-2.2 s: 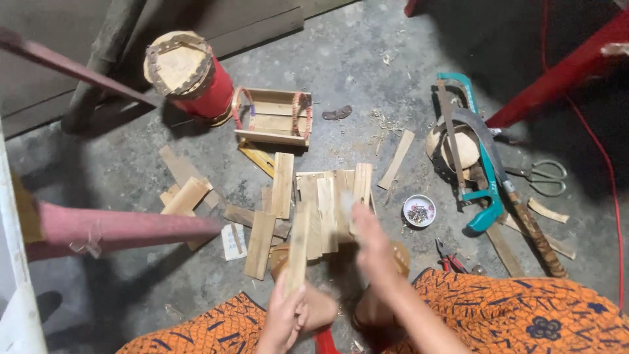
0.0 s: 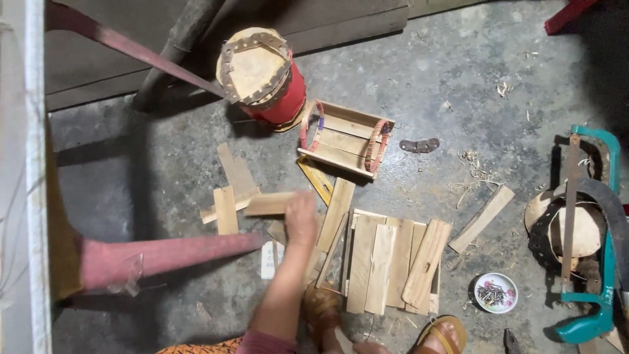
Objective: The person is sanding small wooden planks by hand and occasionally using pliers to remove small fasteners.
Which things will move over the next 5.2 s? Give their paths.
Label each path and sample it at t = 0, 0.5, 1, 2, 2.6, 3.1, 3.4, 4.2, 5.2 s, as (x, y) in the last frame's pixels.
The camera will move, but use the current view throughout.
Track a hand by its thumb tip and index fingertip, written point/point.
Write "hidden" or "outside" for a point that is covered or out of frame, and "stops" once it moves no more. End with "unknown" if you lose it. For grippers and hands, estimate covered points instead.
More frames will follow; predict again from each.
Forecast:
sandpaper sheet with white back: hidden outside (361, 337) (359, 348) (434, 352) outside outside (395, 318) (363, 349)
wide pale wooden plank: (226, 210) (226, 210) (227, 215) (230, 303) (322, 308) outside outside outside outside
brown wooden plank: (275, 205) (340, 223) stops
left hand: (309, 202)/(313, 192) (307, 249)/(310, 235) (239, 239)/(214, 226) (230, 320)/(229, 321) (312, 270)/(332, 279) (337, 331)/(376, 333) (332, 334)/(382, 343) (356, 345)/(351, 338) (333, 346)/outside

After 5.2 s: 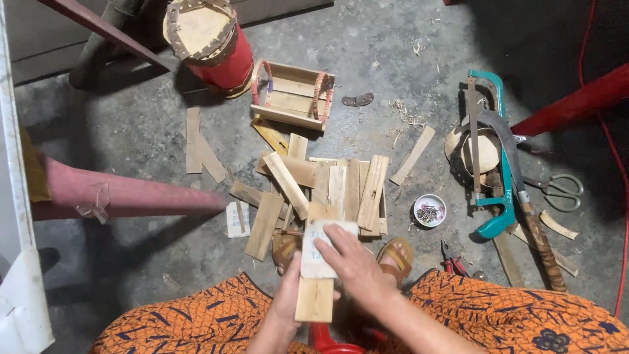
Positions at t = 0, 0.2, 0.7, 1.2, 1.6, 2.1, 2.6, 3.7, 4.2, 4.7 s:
sandpaper sheet with white back: (324, 249) (331, 243) (329, 237) (313, 275) (313, 281) (327, 244) (370, 200) (325, 265) (333, 234) (377, 211)
wide pale wooden plank: (317, 265) (331, 270) (319, 259) (322, 240) (323, 241) (319, 265) (327, 258) (299, 230) (282, 240) (336, 262)
left hand: (300, 251)/(330, 257) (311, 258)/(328, 241) (320, 276)/(319, 244) (295, 259)/(329, 261) (305, 258)/(342, 273) (301, 264)/(331, 272) (312, 270)/(336, 262) (290, 251)/(292, 247) (311, 258)/(306, 253) (292, 286)/(321, 259)
right hand: (335, 268)/(316, 244) (330, 251)/(326, 234) (334, 256)/(324, 232) (321, 259)/(309, 271) (308, 271)/(307, 262) (324, 246)/(318, 240) (389, 238)/(373, 189) (336, 256)/(325, 239) (334, 250)/(327, 240) (377, 230)/(370, 228)

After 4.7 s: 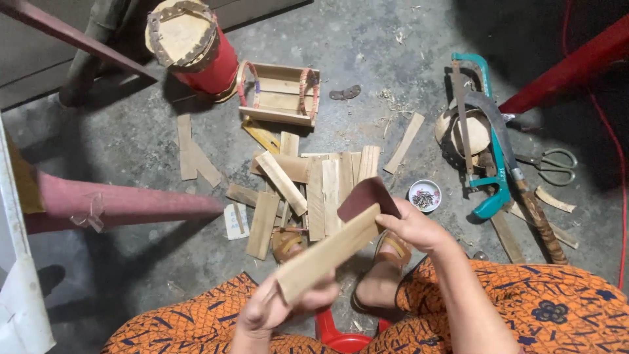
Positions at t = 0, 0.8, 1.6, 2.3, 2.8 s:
sandpaper sheet with white back: (367, 200) (314, 262) (359, 195) (292, 199) (298, 239)
wide pale wooden plank: (329, 253) (317, 258) (308, 246) (276, 220) (262, 202)
left hand: (286, 279)/(314, 251) (304, 288)/(316, 260) (301, 291)/(291, 241) (293, 252)/(267, 229) (288, 228)/(253, 212)
right hand: (368, 218)/(362, 217) (319, 249)/(308, 251) (371, 202)/(367, 191) (310, 219)/(292, 191) (291, 266)/(298, 230)

